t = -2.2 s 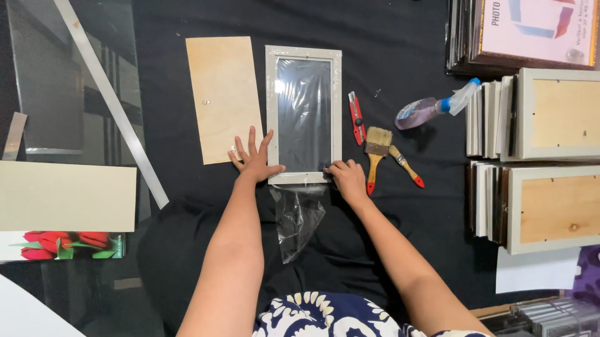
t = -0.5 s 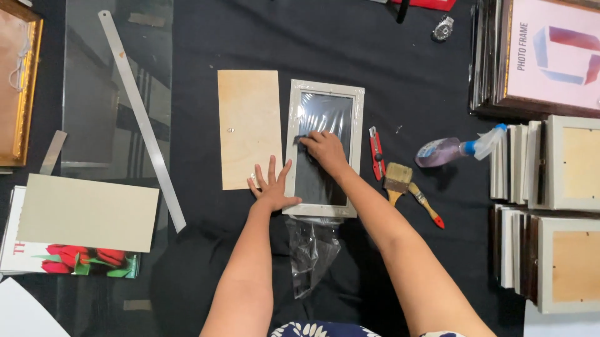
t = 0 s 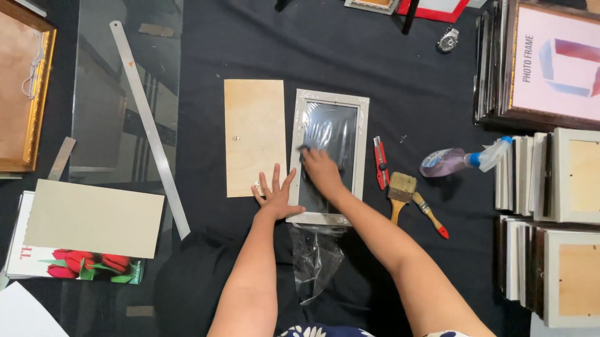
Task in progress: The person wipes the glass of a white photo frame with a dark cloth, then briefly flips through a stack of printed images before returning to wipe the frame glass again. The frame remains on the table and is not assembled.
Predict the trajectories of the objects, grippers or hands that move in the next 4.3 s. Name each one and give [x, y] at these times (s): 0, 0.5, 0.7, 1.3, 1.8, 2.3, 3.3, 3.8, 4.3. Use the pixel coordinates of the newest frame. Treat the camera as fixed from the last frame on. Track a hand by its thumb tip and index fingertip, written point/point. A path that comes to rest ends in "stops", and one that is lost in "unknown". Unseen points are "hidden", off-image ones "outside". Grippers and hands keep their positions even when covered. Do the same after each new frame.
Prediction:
dark wiping cloth: [306, 152] [307, 102] [329, 103] [327, 106] [311, 141] [319, 125] [307, 109] [351, 116] [348, 132]
right hand: [307, 163]/[303, 153] [312, 105]/[309, 98] [333, 109]/[329, 106] [327, 116]/[327, 110] [314, 153]/[309, 147] [323, 131]/[320, 126] [309, 117]/[306, 109] [353, 117]/[354, 110] [351, 133]/[352, 122]

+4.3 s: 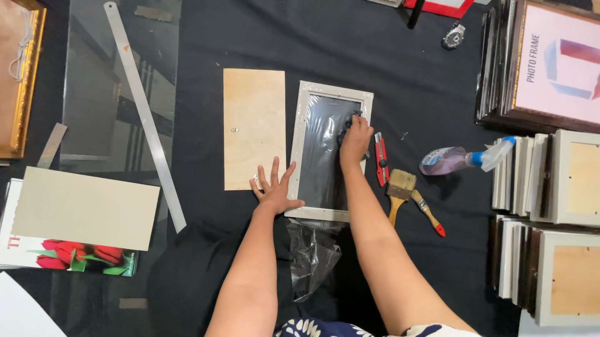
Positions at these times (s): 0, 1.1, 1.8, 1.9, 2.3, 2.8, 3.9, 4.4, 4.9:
dark wiping cloth: [349, 126] [345, 156] [307, 164] [308, 169] [313, 171] [325, 179] [317, 179] [334, 192] [345, 192]
left hand: [304, 204]/[294, 163] [302, 205]/[293, 163] [297, 204]/[293, 163] [300, 205]/[293, 162] [301, 206]/[293, 163] [302, 205]/[293, 162] [302, 217]/[294, 164] [301, 217]/[294, 164] [308, 210]/[294, 164]
right hand: [352, 128]/[353, 117] [346, 159]/[347, 149] [300, 175]/[298, 164] [307, 179]/[303, 169] [305, 180]/[304, 171] [312, 188]/[306, 182] [309, 192]/[303, 188] [317, 206]/[313, 208] [342, 207]/[339, 209]

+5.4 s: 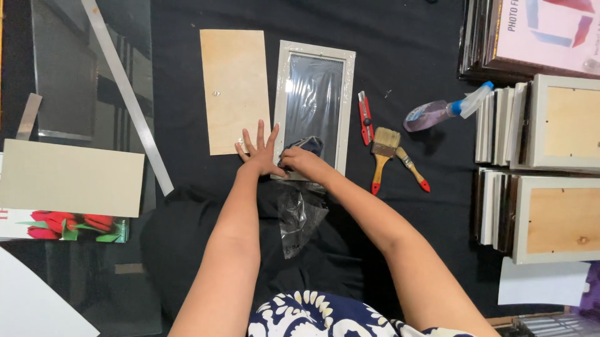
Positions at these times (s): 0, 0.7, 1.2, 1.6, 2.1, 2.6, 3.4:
dark wiping cloth: [306, 148] [308, 146] [292, 100] [295, 66] [307, 108] [306, 66] [322, 100]
right hand: [288, 164]/[289, 168] [285, 164]/[286, 166] [293, 103]/[286, 97] [294, 64]/[288, 58] [293, 107]/[287, 101] [297, 58]/[294, 49] [330, 92]/[342, 86]

